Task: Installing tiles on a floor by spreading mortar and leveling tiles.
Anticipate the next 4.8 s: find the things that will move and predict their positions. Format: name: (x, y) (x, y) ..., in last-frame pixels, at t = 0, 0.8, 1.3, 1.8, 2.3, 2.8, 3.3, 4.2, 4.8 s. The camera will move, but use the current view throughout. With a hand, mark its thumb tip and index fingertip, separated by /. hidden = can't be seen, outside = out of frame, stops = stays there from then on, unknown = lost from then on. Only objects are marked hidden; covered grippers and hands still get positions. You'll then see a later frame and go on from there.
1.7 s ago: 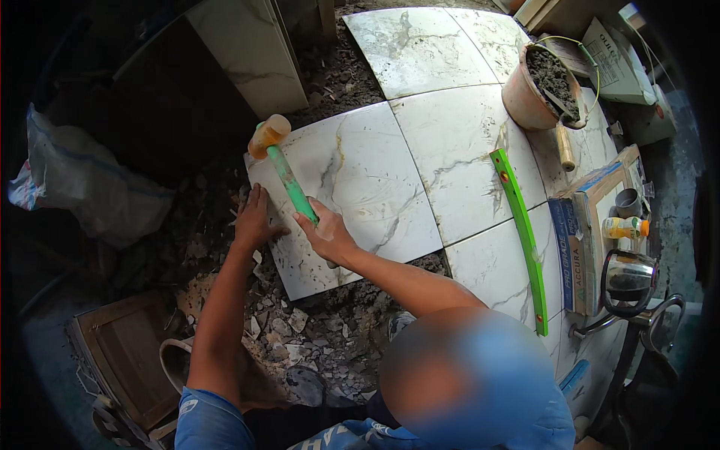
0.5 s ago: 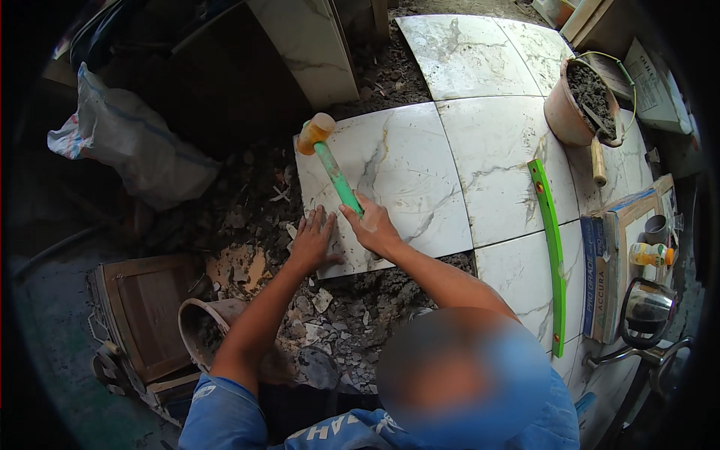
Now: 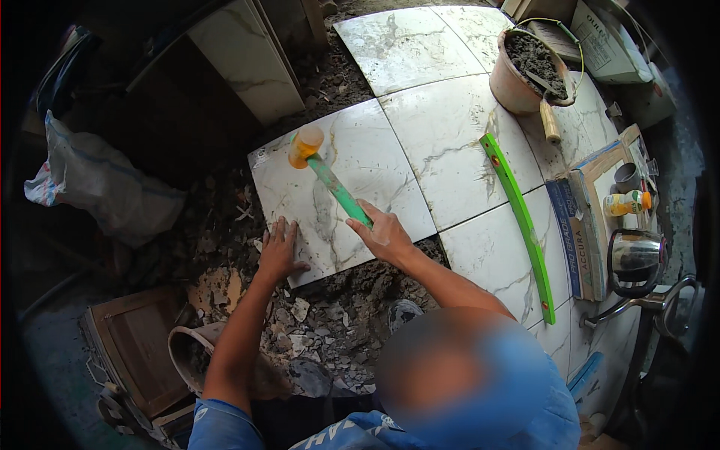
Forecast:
rubber mallet with orange head and green handle: (325, 177) (352, 271) (311, 202) (502, 261) (484, 288) stops
long green spirit level: (525, 223) (525, 223) (525, 223) (525, 223) (486, 178) (316, 131) stops
left hand: (305, 269)/(292, 221) (302, 271)/(293, 222) (303, 270)/(294, 221) (302, 248)/(288, 205) (307, 245)/(290, 210) (315, 249)/(294, 215) (315, 255)/(294, 218) (314, 256)/(293, 220) unknown
right hand: (353, 220)/(364, 201) (388, 303)/(391, 277) (345, 231)/(351, 210) (504, 294)/(516, 275) (506, 224)/(508, 215) (344, 123)/(333, 119) (345, 122)/(333, 121) (345, 126)/(330, 114) (355, 126)/(339, 105)

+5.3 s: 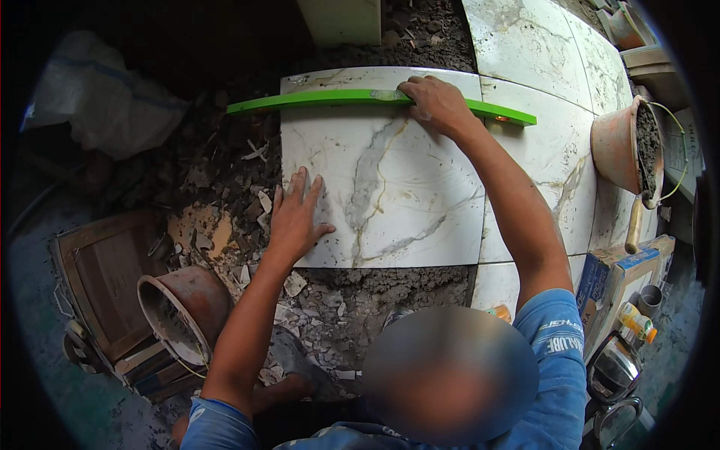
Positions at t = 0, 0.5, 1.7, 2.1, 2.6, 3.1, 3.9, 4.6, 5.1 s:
long green spirit level: (384, 97) (392, 253) (390, 248) (396, 225) (382, 170) (370, 168) stops
left hand: (327, 229)/(317, 180) (318, 259)/(319, 233) (310, 250)/(318, 235) (323, 254)/(319, 246) (326, 226)/(314, 220) (322, 229)/(305, 217) (295, 214)/(298, 174) (296, 213)/(299, 177) (311, 215)/(303, 183)
right hand: (417, 106)/(403, 94) (421, 246)/(414, 237) (425, 247)/(414, 232) (425, 208)/(415, 202) (403, 191)/(409, 162) (510, 218)/(524, 206) (449, 262)/(480, 239) unknown

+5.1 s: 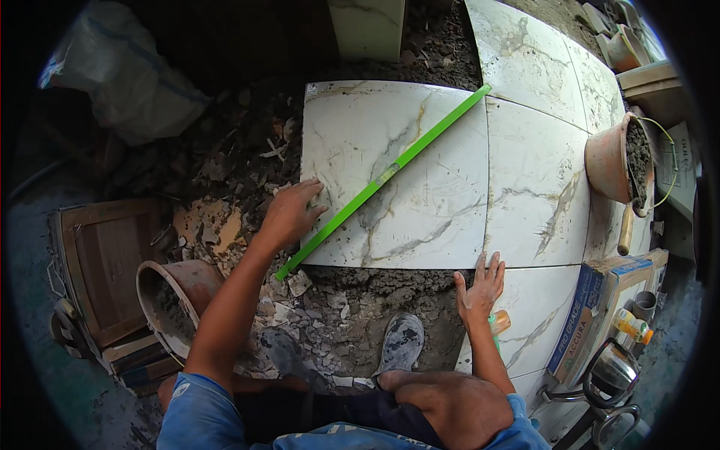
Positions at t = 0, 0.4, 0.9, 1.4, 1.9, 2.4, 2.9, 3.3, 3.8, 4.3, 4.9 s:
left hand: (324, 214)/(318, 184) (350, 220)/(342, 205) (351, 215)/(343, 202) (351, 217)/(343, 203) (329, 236)/(319, 223) (326, 235)/(317, 222) (325, 235)/(318, 222) (326, 235)/(318, 223) (323, 242)/(319, 231) (323, 240)/(319, 232) (329, 243)/(319, 226)

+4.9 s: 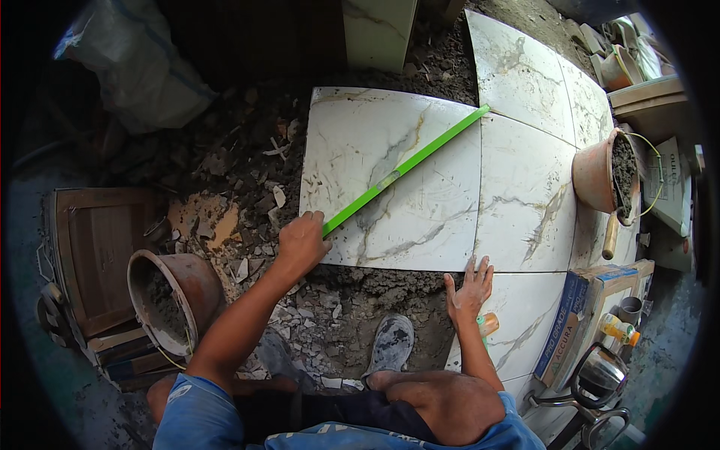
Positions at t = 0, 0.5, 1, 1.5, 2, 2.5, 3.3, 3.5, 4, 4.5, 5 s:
rubber mallet with orange head and green handle: (485, 332) (485, 332) (485, 332) (485, 332) (485, 332) (485, 332) (485, 332) (485, 332) (485, 332) (486, 342) (429, 160)
long green spirit level: (388, 180) (390, 180) (390, 180) (382, 181) (426, 263) (534, 273) (540, 279) stops
left hand: (325, 242)/(317, 225) (322, 241)/(316, 230) (323, 241)/(316, 229) (321, 235)/(305, 219) (335, 250)/(342, 236) (347, 238)/(357, 179) (341, 247)/(358, 181) (343, 247)/(362, 181) (342, 238)/(363, 181) (318, 207)/(335, 164) unknown

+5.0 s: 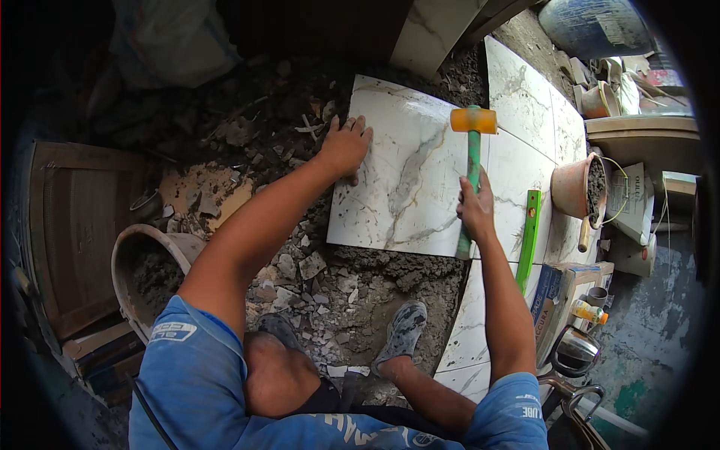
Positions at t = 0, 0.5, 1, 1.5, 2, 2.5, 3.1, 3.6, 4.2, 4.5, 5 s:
rubber mallet with orange head and green handle: (474, 160) (441, 137) (437, 214) (410, 147) (464, 143) (462, 132) (406, 159) (442, 300) (483, 329) stops
right hand: (462, 180)/(471, 168) (430, 153)/(441, 143) (414, 228)/(433, 214) (395, 179)/(412, 162) (449, 165)/(467, 153) (444, 163)/(463, 152) (397, 191)/(414, 170) (440, 325)/(450, 312) (465, 315)/(479, 309) (444, 235)/(470, 220) (455, 160)/(480, 153)

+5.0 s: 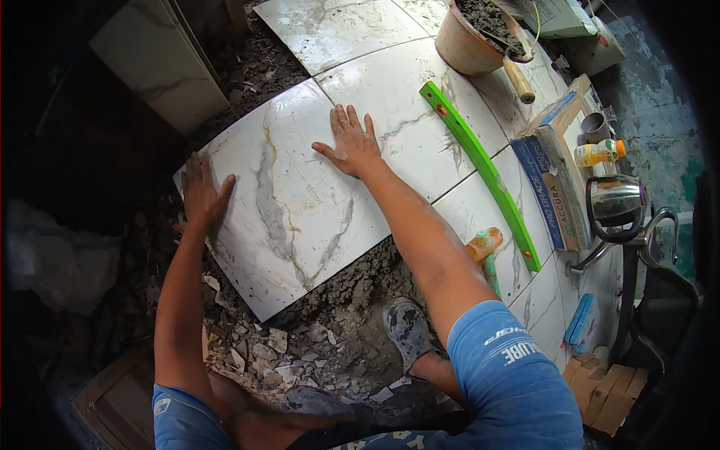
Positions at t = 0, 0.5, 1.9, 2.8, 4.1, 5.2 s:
right hand: (313, 144)/(336, 109) (337, 190)/(363, 152) (476, 184)/(490, 167) (389, 155)/(393, 140) (370, 171)/(373, 173) (383, 136)/(390, 133)

